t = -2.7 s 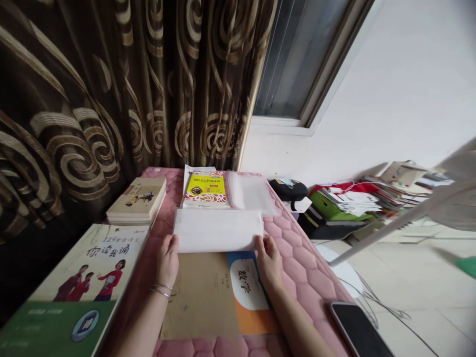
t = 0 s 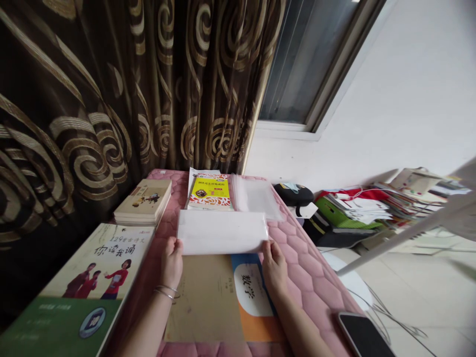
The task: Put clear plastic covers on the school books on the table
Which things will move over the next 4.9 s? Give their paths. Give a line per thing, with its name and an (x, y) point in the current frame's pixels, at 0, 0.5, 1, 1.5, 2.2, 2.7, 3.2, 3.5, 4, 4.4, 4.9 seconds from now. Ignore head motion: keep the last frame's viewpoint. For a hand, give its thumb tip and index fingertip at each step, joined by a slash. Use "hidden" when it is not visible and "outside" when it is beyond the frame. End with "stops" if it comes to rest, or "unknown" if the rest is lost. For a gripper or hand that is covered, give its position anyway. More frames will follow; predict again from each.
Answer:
tan, orange and blue math textbook: (224, 275) (224, 275) (221, 273) (223, 271) (221, 269) (218, 308) (215, 304) (216, 299) stops
clear plastic book cover: (223, 232) (224, 232) (220, 231) (222, 229) (219, 227) (218, 256) (216, 254) (217, 251) stops
left hand: (182, 239)/(181, 246) (183, 238)/(181, 239) (182, 237)/(180, 236) (182, 237)/(175, 226) (226, 335)/(233, 313) outside (182, 239)/(177, 245) (180, 240)/(178, 236) (176, 245)/(181, 238) (221, 254)/(224, 242) (225, 257)/(222, 240)
right hand: (266, 241)/(262, 249) (265, 240)/(262, 248) (262, 238)/(260, 242) (260, 233)/(260, 238) (255, 223)/(255, 228) (254, 247)/(255, 253) (254, 245)/(254, 252) (254, 243)/(252, 243) (251, 245)/(246, 239) (250, 244)/(245, 240) (246, 244)/(242, 237)

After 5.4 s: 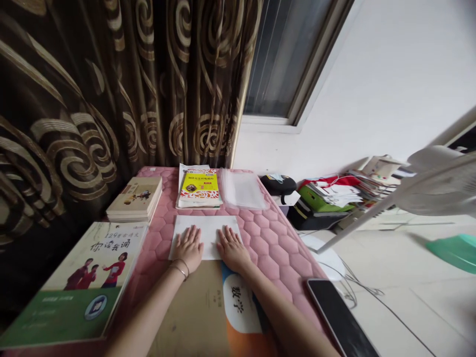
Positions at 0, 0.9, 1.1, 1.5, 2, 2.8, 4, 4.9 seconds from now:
left hand: (201, 244)/(200, 229) (205, 230)/(201, 218) (200, 232)/(197, 218) (198, 231)/(198, 218) (189, 228)/(180, 219) (197, 228)/(195, 217) (218, 228)/(217, 218) (186, 248)/(188, 237)
right hand: (218, 243)/(220, 230) (220, 245)/(221, 230) (209, 239)/(214, 226) (199, 229)/(206, 218) (221, 228)/(227, 218) (221, 228)/(228, 217) (221, 226)/(227, 216) (195, 227)/(202, 219)

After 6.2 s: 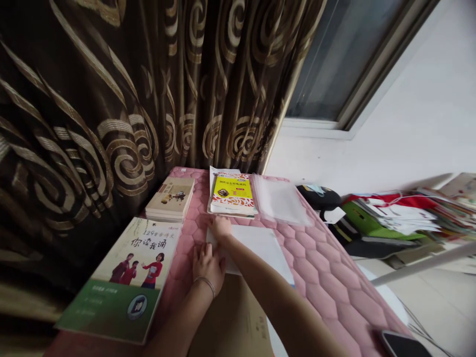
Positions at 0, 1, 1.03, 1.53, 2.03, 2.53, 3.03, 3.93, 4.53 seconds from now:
clear plastic book cover: (245, 251) (245, 250) (245, 250) (242, 249) (238, 249) (235, 247) (239, 248) stops
left hand: (222, 258)/(220, 246) (221, 257)/(217, 249) (221, 256)/(217, 249) (223, 255)/(219, 243) (287, 268)/(274, 246) unknown
right hand: (207, 222)/(213, 220) (213, 236)/(214, 228) (214, 240)/(214, 231) (276, 257)/(269, 247) (281, 247)/(277, 248) (271, 226)/(278, 229) (272, 232)/(281, 231) (271, 231)/(280, 229) (276, 244)/(284, 236)

